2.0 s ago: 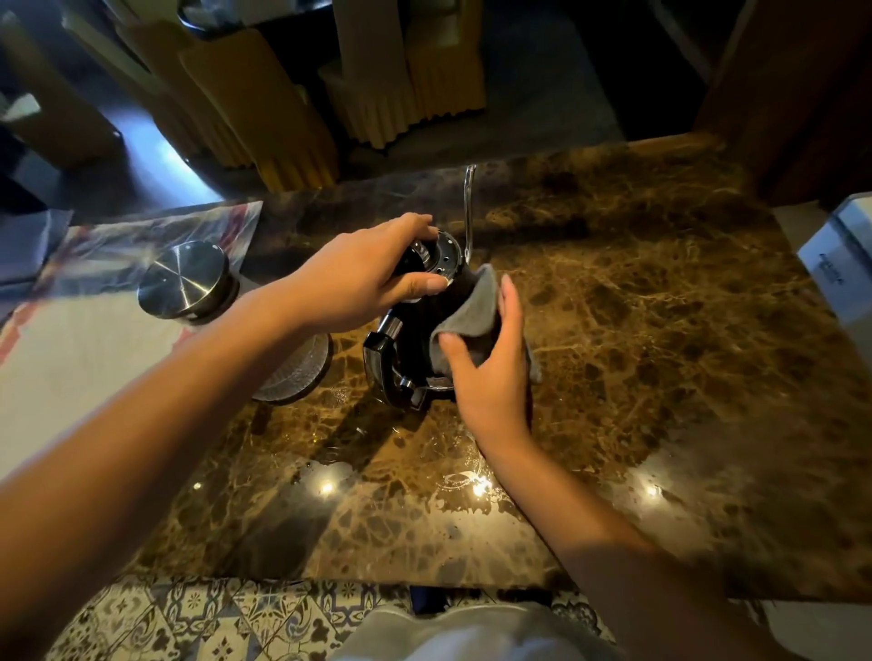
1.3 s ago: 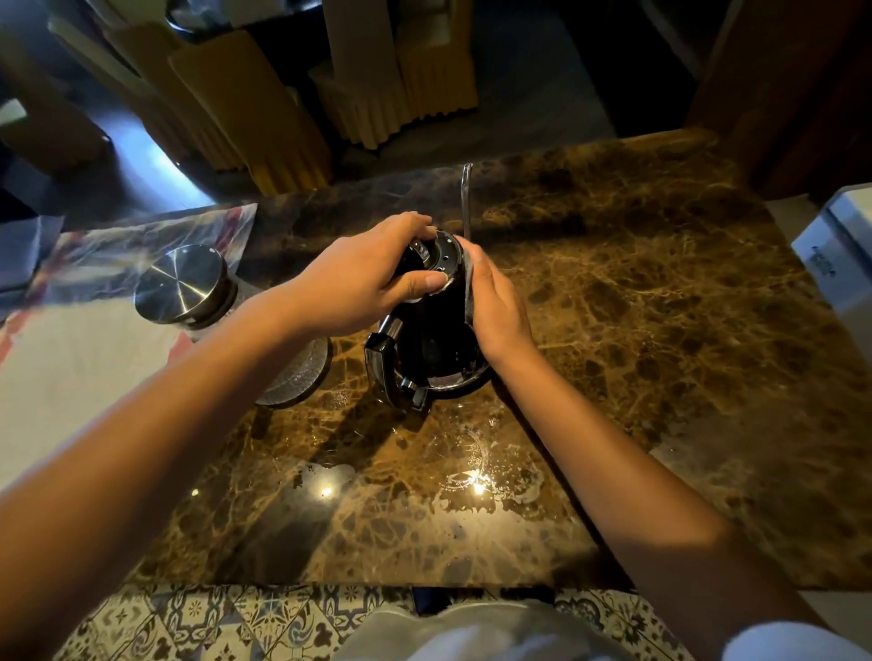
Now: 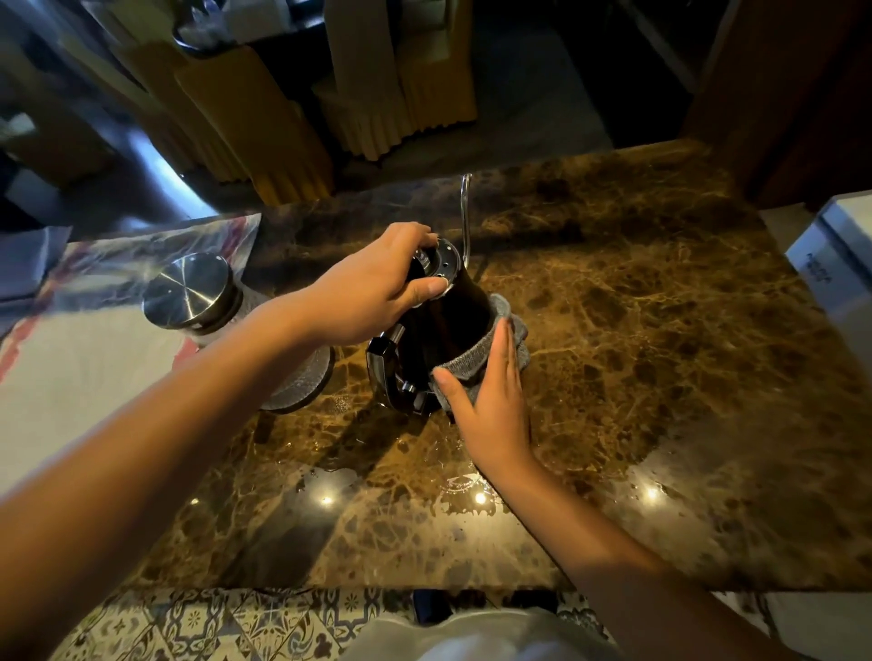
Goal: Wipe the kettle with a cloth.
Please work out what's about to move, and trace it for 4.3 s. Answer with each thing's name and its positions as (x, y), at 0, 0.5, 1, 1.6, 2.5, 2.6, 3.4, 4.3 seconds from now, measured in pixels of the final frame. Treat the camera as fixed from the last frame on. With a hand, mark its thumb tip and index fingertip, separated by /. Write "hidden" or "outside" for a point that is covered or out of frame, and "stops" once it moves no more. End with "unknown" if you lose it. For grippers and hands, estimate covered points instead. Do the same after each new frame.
gray cloth: (477, 354) (488, 360) (484, 349) (478, 367) (453, 321) (459, 311) (460, 258) (483, 301)
left hand: (441, 282)/(435, 231) (443, 281)/(428, 238) (441, 279)/(426, 237) (436, 275)/(425, 233) (436, 276)/(428, 227) (437, 276)/(430, 230) (452, 275)/(424, 226) (429, 295)/(435, 235)
right hand: (438, 366)/(504, 316) (445, 377)/(493, 306) (468, 375)/(483, 294) (458, 387)/(489, 303) (459, 295)/(449, 250) (462, 264)/(437, 255) (459, 265)/(438, 243) (479, 330)/(476, 288)

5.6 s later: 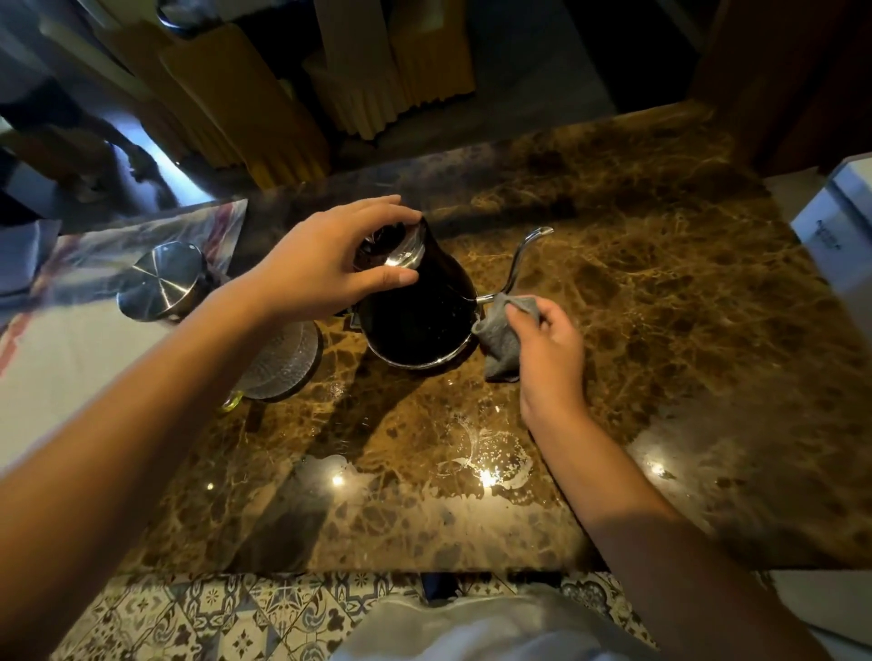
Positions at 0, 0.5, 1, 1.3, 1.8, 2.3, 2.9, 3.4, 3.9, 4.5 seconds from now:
gray cloth: (501, 335) (445, 324) (463, 367) (446, 280) (462, 353) (456, 354) (469, 364) (508, 313) (463, 377) (467, 263)
left hand: (415, 274)/(419, 212) (415, 273)/(417, 213) (413, 275)/(417, 211) (414, 279)/(415, 214) (411, 283)/(415, 213) (412, 281)/(413, 212) (423, 281)/(409, 215) (406, 291)/(434, 227) (415, 279)/(426, 209) (407, 297)/(424, 235)
right hand: (509, 308)/(508, 299) (454, 277)/(450, 261) (479, 331)/(467, 302) (463, 270)/(480, 255) (468, 358)/(472, 346) (458, 355)/(467, 332) (477, 360)/(483, 342) (524, 306)/(505, 292) (472, 369)/(457, 361) (468, 272)/(475, 231)

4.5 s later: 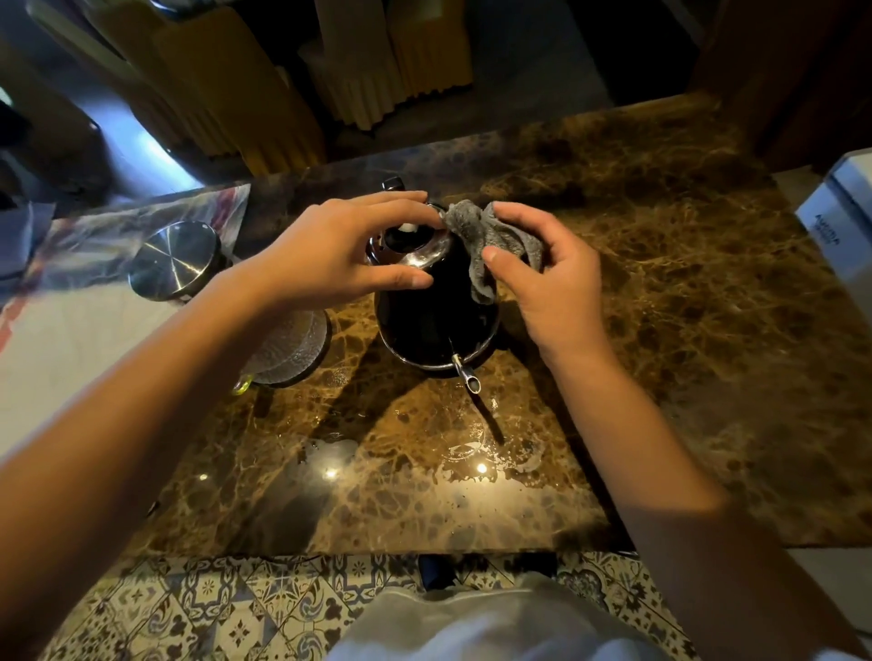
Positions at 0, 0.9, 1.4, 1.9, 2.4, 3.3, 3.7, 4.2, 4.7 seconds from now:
gray cloth: (488, 245) (473, 304) (496, 320) (501, 306) (464, 313) (535, 297) (524, 249) (464, 286) (489, 338)
right hand: (488, 255)/(496, 213) (461, 320)/(475, 278) (489, 322)/(496, 297) (496, 307)/(530, 286) (474, 316)/(480, 299) (526, 254)/(543, 261) (545, 212)/(528, 224) (460, 299)/(470, 271) (490, 342)/(497, 323)

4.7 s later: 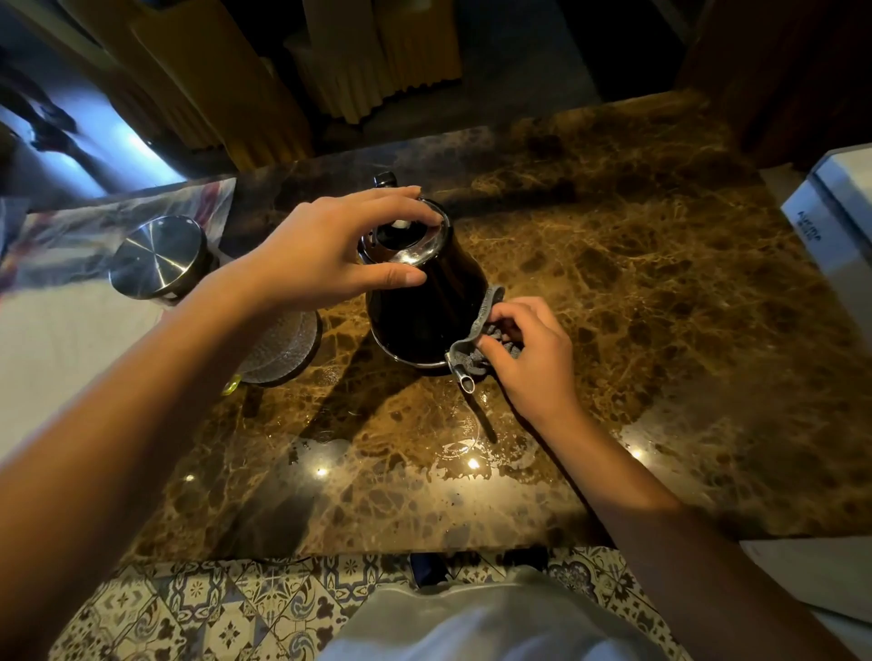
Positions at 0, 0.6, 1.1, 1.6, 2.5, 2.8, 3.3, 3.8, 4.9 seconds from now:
gray cloth: (482, 335) (483, 331) (482, 332) (495, 332) (490, 280) (465, 256) (488, 295) (478, 255) (501, 279)
left hand: (422, 274)/(440, 212) (425, 270)/(438, 212) (422, 271)/(438, 212) (414, 276)/(437, 223) (433, 281)/(415, 191) (423, 281)/(417, 202) (424, 285)/(435, 213) (432, 292)/(435, 232) (447, 271)/(430, 218)
right hand: (483, 340)/(491, 321) (482, 338)/(478, 332) (480, 341)/(477, 335) (498, 346)/(489, 332) (497, 291)/(485, 272) (489, 250)/(457, 234) (497, 306)/(486, 279) (495, 257)/(470, 249) (501, 286)/(508, 254)

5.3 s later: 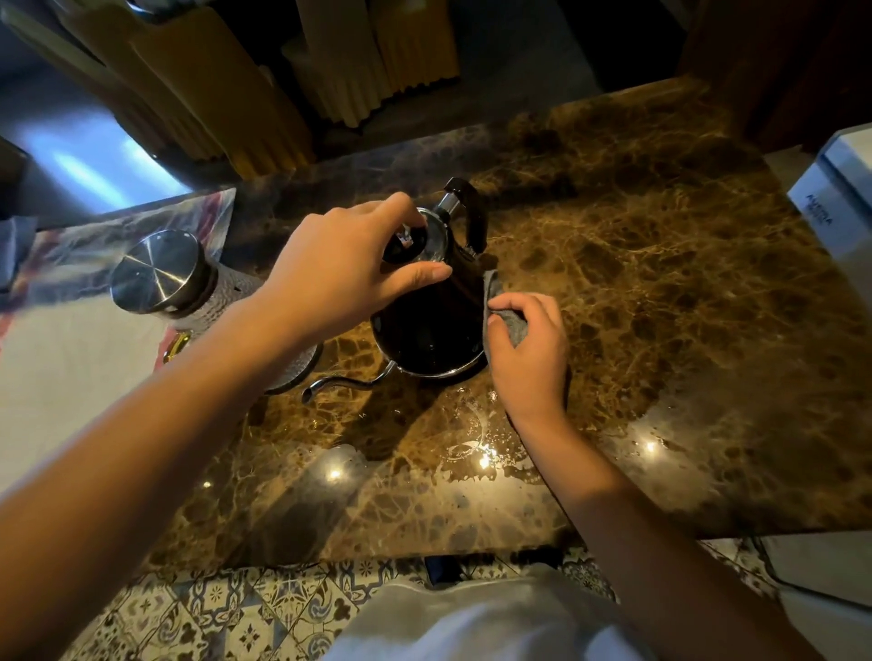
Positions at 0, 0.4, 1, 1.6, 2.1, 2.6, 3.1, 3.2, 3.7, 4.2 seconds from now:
gray cloth: (501, 316) (497, 297) (486, 331) (479, 352) (445, 364) (519, 325) (496, 275) (504, 293) (554, 267) (501, 307)
left hand: (456, 265)/(425, 210) (468, 255)/(421, 200) (468, 253)/(421, 200) (464, 252)/(418, 202) (463, 252)/(419, 204) (457, 267)/(426, 211) (433, 298)/(441, 226) (438, 297)/(440, 231) (431, 283)/(412, 213) (438, 292)/(422, 216)
right hand: (496, 319)/(491, 308) (500, 304)/(501, 272) (483, 330)/(483, 313) (476, 354)/(473, 340) (442, 362)/(439, 347) (521, 301)/(521, 289) (501, 295)/(489, 264) (514, 313)/(499, 280) (535, 215)/(529, 201) (485, 271)/(481, 254)

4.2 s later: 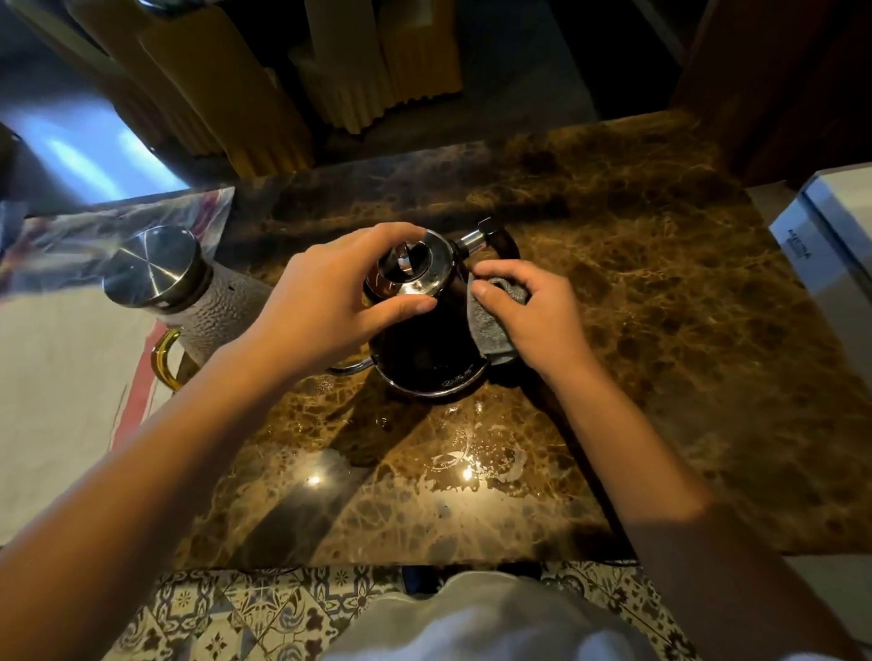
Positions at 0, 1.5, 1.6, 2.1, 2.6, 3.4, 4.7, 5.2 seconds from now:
black gooseneck kettle: (428, 319) (430, 318) (432, 316) (434, 315) (421, 297) (420, 311) stops
gray cloth: (492, 320) (520, 331) (535, 304) (525, 310) (497, 398) (514, 311) (631, 302) (703, 228)
left hand: (432, 303)/(420, 228) (429, 301)/(419, 230) (430, 300)/(419, 226) (430, 299)/(422, 247) (405, 235)/(406, 189) (471, 289)/(496, 245) (615, 297)/(633, 257) (664, 181)/(687, 150)
right hand: (478, 284)/(475, 267) (523, 298)/(517, 286) (545, 263)/(542, 242) (502, 252)/(495, 222) (453, 350)/(456, 327) (512, 243)/(501, 214) (685, 281)/(692, 294) (730, 194)/(725, 188)

